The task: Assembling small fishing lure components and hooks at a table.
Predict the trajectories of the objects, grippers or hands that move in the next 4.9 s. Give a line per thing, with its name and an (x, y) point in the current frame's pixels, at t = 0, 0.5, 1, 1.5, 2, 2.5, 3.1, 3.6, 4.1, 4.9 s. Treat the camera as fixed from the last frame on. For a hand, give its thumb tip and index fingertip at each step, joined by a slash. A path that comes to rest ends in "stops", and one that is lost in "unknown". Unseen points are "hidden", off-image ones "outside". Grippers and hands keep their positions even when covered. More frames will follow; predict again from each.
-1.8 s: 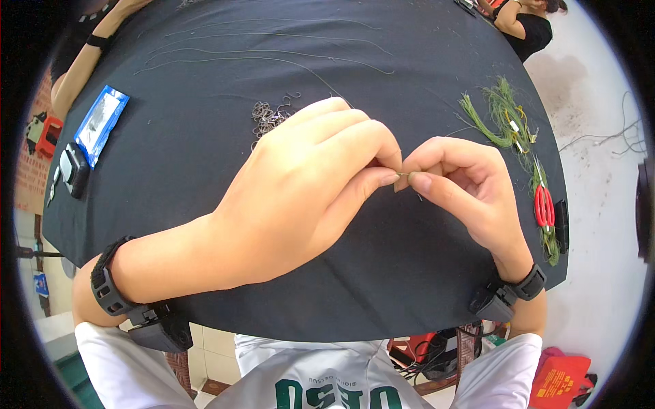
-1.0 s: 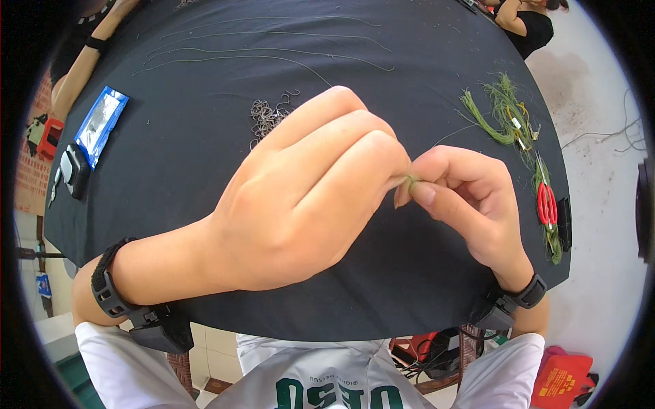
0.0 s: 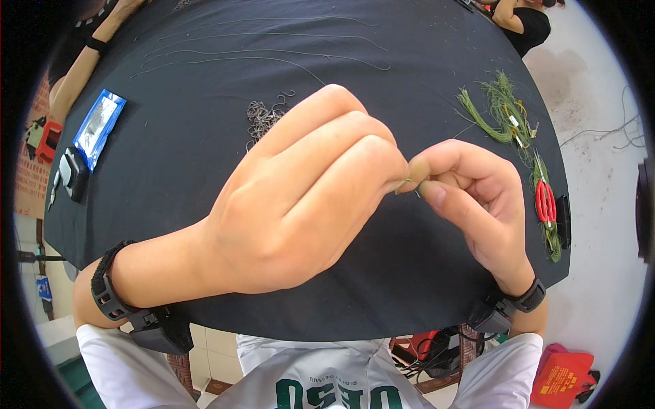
green fishing line with tied hook: (409, 181) (408, 186) (402, 121) (262, 1) (249, 14) (273, 12) (279, 12) stops
green fishing line strand: hidden hidden hidden hidden hidden hidden (454, 122) (453, 128) (430, 149) (439, 146)
bundle of green fishing lines: (497, 118) (497, 118) (497, 118) (497, 118) (497, 118) (497, 118) (497, 118) (497, 118) (509, 129) (485, 139)
left hand: (369, 173)/(392, 164) (368, 179)/(391, 170) (349, 94)/(349, 82) (176, 18)/(179, 19) (170, 35)/(171, 32) (166, 36)/(163, 37) (190, 36)/(181, 34) (348, 105)/(353, 80) (420, 151)/(414, 139) (411, 149)/(403, 144)
right hand: (430, 195)/(407, 183) (427, 194)/(413, 186) (425, 148)/(421, 151) (399, 24)/(397, 29) (365, 21)/(365, 25) (414, 16)/(413, 20) (478, 117)/(477, 112) (467, 135)/(472, 129) (444, 153)/(450, 146) (491, 140)/(486, 127)

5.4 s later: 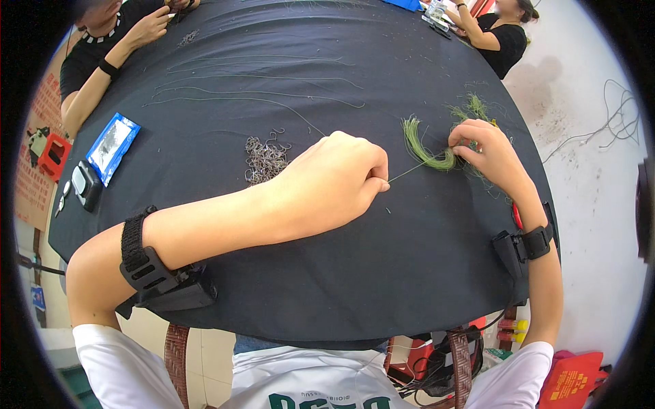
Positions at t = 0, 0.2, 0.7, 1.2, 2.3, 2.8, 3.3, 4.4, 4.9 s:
green fishing line strand: (407, 172) (409, 172) (409, 176) (410, 176) (432, 260) (399, 304) (384, 273) (381, 265) (378, 264)
bundle of green fishing lines: (446, 153) (447, 153) (448, 155) (448, 154) (473, 136) (470, 126) stops
left hand: (383, 183)/(375, 181) (380, 183)/(372, 182) (381, 169)/(377, 163) (386, 174)/(381, 170) (351, 408)/(353, 402) (333, 200)/(326, 196) (326, 175)/(319, 168) (318, 178)/(317, 169) (322, 180)/(322, 166)
right hand: (459, 149)/(458, 144) (462, 150)/(462, 145) (464, 153)/(464, 147) (467, 152)/(466, 146) (494, 133)/(488, 127) (468, 106)/(458, 101) (362, 178)/(359, 185) (367, 175)/(363, 180) (367, 173)/(362, 176)

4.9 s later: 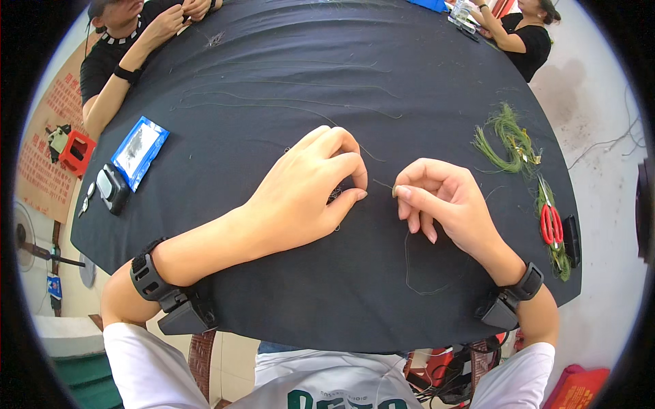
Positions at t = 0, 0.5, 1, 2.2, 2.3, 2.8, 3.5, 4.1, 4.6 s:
green fishing line strand: (407, 278) (395, 258) (400, 274) (409, 281) (412, 281) (426, 288) (413, 306) (424, 305) (424, 305)
small metal fishing hook: hidden (384, 193) (385, 194) (382, 191) (384, 187) (394, 195) (400, 208) (397, 214) (394, 214)
left hand: (355, 193)/(356, 180) (369, 192)/(373, 182) (367, 193)/(373, 185) (365, 192)/(372, 186) (367, 189)/(369, 182) (377, 195)/(380, 192) (387, 202)/(396, 206) (384, 212)/(387, 214) (382, 216)/(384, 218)
right hand: (402, 189)/(396, 191) (400, 193)/(393, 189) (400, 197)/(392, 198) (423, 164)/(415, 156) (473, 165)/(469, 160) (501, 191)/(503, 186) (417, 207)/(411, 195) (416, 213)/(406, 193) (412, 217)/(406, 187)

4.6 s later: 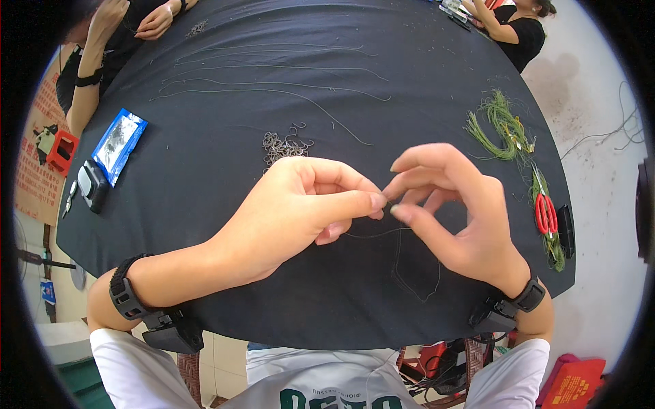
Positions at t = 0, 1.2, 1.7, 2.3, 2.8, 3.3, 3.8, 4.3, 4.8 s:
green fishing line strand: (422, 301) (378, 236) (378, 239) (418, 251) (414, 247) (401, 217) (411, 241) (423, 256) (388, 195)
small metal fishing hook: (387, 201) (388, 201) (388, 203) (387, 193) (387, 192) (389, 197) (384, 186) (389, 181) (390, 177)
left hand: (374, 203)/(376, 206) (373, 199)/(376, 206) (374, 202)/(378, 206) (371, 199)/(373, 194) (368, 199)/(369, 192) (379, 200)/(380, 199) (374, 189)/(375, 187) (370, 188)/(374, 180) (361, 179)/(368, 174)
right hand: (406, 205)/(400, 172) (412, 201)/(407, 195) (415, 199)/(414, 195) (410, 200)/(395, 190) (413, 194)/(402, 176) (417, 197)/(417, 188) (416, 196)/(408, 187) (409, 193)/(398, 199) (401, 217)/(401, 209)

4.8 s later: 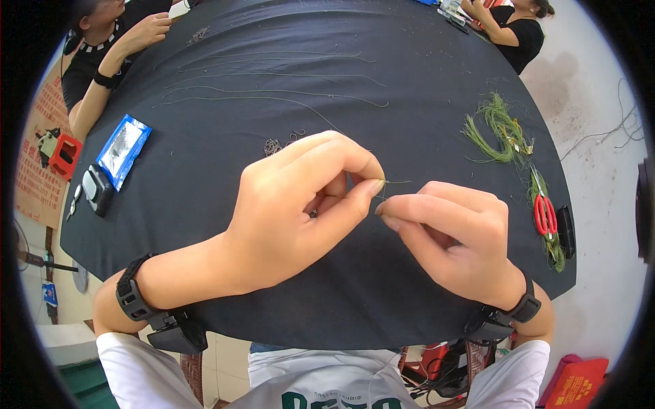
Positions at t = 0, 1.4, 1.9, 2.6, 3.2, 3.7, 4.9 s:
green fishing line strand: (384, 198) (397, 207) (402, 211) (402, 210) (395, 207) (402, 212) (403, 210)
small metal fishing hook: (385, 181) (394, 202) (393, 200) (391, 200) (387, 194) (387, 190) (393, 205)
left hand: (357, 183)/(364, 178) (367, 200)/(376, 194) (365, 201)/(376, 192) (364, 201)/(373, 196) (361, 195)/(368, 190) (357, 192)/(363, 187) (364, 205)/(379, 196)
right hand: (397, 219)/(396, 211) (409, 209)/(410, 201) (419, 206)/(416, 199) (421, 206)/(419, 199) (416, 219)/(418, 210) (418, 198)/(418, 189) (416, 200)/(417, 189)

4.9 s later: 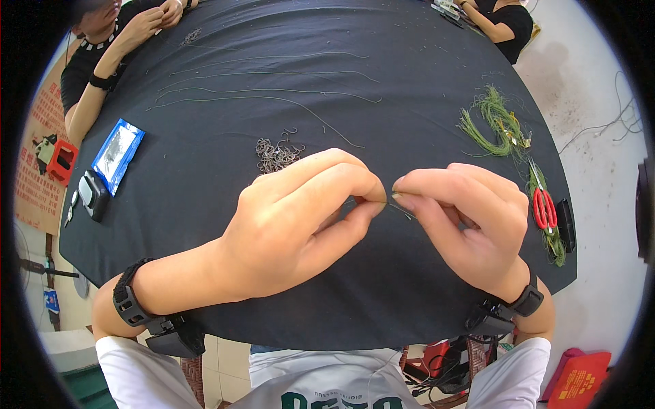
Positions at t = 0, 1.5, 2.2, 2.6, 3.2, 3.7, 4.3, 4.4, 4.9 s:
green fishing line strand: (397, 208) (387, 202) (399, 217) (401, 222) (387, 215) (404, 212) (410, 225) (400, 212) (394, 213)
small metal fishing hook: (387, 202) (386, 198) (395, 218) (394, 214) (389, 204) (401, 222) (397, 213) stops
left hand: (357, 202)/(372, 194) (359, 196)/(371, 190) (367, 222)/(378, 210) (365, 214)/(376, 203) (360, 200)/(376, 192) (373, 221)/(385, 208) (367, 212)/(377, 204) (365, 209)/(377, 202) (360, 205)/(378, 199)
right hand: (410, 197)/(411, 185) (405, 218)/(405, 209) (413, 187)/(413, 178) (400, 203)/(394, 195) (399, 243)/(394, 234) (420, 189)/(420, 180) (403, 198)/(398, 190) (397, 205)/(390, 197) (413, 216)/(413, 207)

